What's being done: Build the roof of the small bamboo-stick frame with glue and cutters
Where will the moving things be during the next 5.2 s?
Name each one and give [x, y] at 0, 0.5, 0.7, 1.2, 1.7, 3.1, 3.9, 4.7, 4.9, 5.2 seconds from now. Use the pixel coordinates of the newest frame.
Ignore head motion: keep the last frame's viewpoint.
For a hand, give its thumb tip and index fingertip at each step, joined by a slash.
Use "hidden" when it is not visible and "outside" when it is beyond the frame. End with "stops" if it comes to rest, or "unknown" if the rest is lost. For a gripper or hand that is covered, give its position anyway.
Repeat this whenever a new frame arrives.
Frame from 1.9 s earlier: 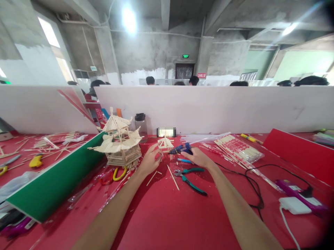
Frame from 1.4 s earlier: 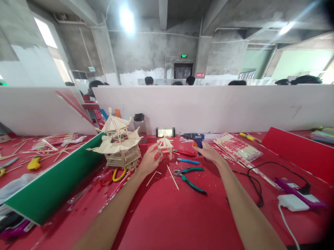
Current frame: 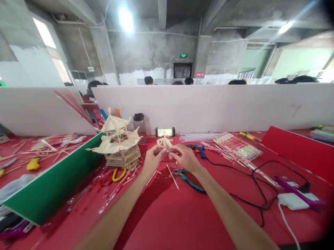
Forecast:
left hand: [167, 150]/[166, 151] [167, 150]/[166, 152] [167, 150]/[167, 152] [161, 153]/[164, 145] [158, 158]/[167, 146] [158, 156]/[164, 144] stops
right hand: [170, 154]/[168, 151] [169, 154]/[167, 155] [169, 154]/[168, 155] [170, 150]/[171, 152] [170, 149]/[169, 151] [170, 147]/[171, 145] [171, 148]/[171, 146] [184, 150]/[185, 151] [188, 148]/[190, 151] [190, 146]/[189, 149]

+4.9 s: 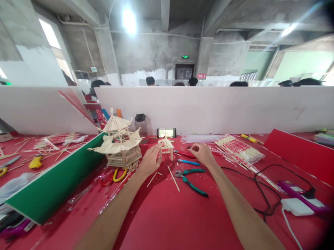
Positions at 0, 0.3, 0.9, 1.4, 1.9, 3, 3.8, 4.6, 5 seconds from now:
teal-handled cutting pliers: [189, 178] [189, 178] [189, 178] [189, 178] [189, 178] [189, 179] [184, 161] [183, 161] [185, 172]
long bamboo stick: [174, 178] [174, 178] [174, 178] [177, 176] [174, 156] [169, 155] [170, 153] [170, 152] [171, 163]
left hand: [160, 156]/[164, 146] [160, 156]/[164, 146] [169, 174]/[174, 177] [171, 169]/[173, 172] [173, 157]/[171, 159] [170, 156]/[171, 159] [170, 155]/[172, 155] [171, 155]/[172, 157] [170, 153]/[168, 154]
right hand: [190, 150]/[192, 152] [192, 147]/[190, 151] [182, 157]/[181, 160] [181, 158]/[179, 161] [177, 150]/[176, 151] [189, 187]/[185, 173] [180, 164]/[179, 158] [180, 163]/[178, 159] [183, 172]/[184, 168]

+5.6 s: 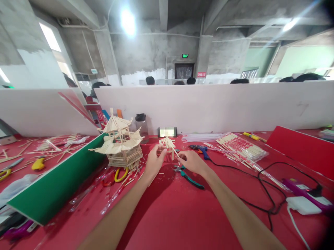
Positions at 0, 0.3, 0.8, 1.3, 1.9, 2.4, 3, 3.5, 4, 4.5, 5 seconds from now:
blue pen-shaped tool: [200, 164] [200, 164] [200, 164] [200, 164] [200, 164] [200, 164] [200, 164] [200, 164] [200, 164] [200, 164] [186, 159]
left hand: [167, 150]/[166, 149] [164, 152]/[164, 143] [161, 149]/[162, 142] [161, 149]/[162, 143] [161, 149]/[163, 143] [161, 149]/[162, 143] [168, 154]/[168, 160] [173, 153]/[173, 159] stops
right hand: [178, 159]/[177, 162] [178, 159]/[178, 162] [177, 159]/[174, 163] [176, 159]/[176, 164] [176, 158]/[174, 163] [175, 159]/[175, 163] [175, 158]/[174, 162] [175, 158]/[174, 160] [184, 152]/[183, 154] [193, 162]/[192, 162] [188, 160]/[188, 160]

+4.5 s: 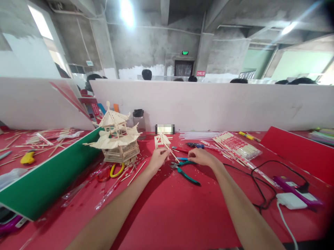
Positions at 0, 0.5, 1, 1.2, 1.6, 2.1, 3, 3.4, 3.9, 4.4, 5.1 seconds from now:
blue pen-shaped tool: [184, 159] [183, 157] [186, 149] [184, 148] [182, 148] [193, 141] [185, 143] [183, 146] [174, 150] stops
right hand: [190, 159]/[188, 159] [185, 158]/[185, 157] [186, 149]/[183, 148] [182, 148]/[182, 150] [180, 149]/[182, 149] [192, 146]/[190, 136] [180, 144]/[176, 140] [177, 146]/[175, 146] [172, 152]/[168, 146] stops

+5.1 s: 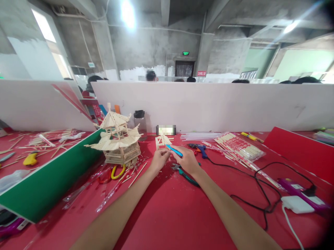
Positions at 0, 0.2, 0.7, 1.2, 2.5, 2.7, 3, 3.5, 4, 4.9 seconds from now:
blue pen-shaped tool: [175, 151] [175, 151] [175, 151] [186, 144] [178, 153] [179, 155] [183, 150] [182, 147] [179, 147] [167, 170]
long bamboo stick: hidden hidden hidden [174, 155] [176, 158] [177, 158] [176, 158] [176, 157] [176, 157] [156, 140]
left hand: [172, 151]/[172, 158] [172, 151]/[172, 157] [172, 151]/[171, 157] [173, 150]/[172, 157] [174, 152]/[174, 157] [175, 153]/[175, 158] [177, 152]/[175, 157] [176, 152]/[176, 153] [176, 152]/[174, 156] [161, 143]/[159, 148]
right hand: [173, 153]/[169, 146] [173, 152]/[169, 146] [172, 153]/[168, 147] [184, 144]/[184, 143] [178, 155]/[178, 157] [176, 158]/[179, 159] [181, 151]/[182, 153] [177, 151]/[176, 153] [176, 150]/[177, 153] [166, 173]/[165, 170]

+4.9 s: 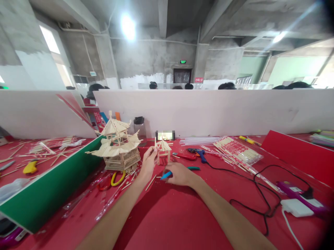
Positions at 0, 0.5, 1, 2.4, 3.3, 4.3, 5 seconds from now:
teal-handled cutting pliers: [192, 169] [192, 169] [192, 169] [192, 169] [192, 169] [186, 174] [183, 159]
blue pen-shaped tool: [166, 176] [181, 154] [176, 155] [185, 147] hidden hidden hidden
long bamboo stick: [156, 145] [163, 156] [160, 153] [171, 156] [167, 162] [167, 160] [170, 165]
left hand: [160, 149]/[159, 153] [174, 158]/[175, 156] [169, 155]/[170, 154] [172, 158]/[173, 163] [172, 156]/[171, 158] [169, 155]/[166, 155] [171, 158]/[168, 151]
right hand: [166, 178]/[165, 175] [173, 158]/[171, 161] [177, 157]/[172, 158] [184, 148]/[184, 151] [194, 141]/[196, 151] [187, 180]/[188, 173] [185, 164]/[181, 159]

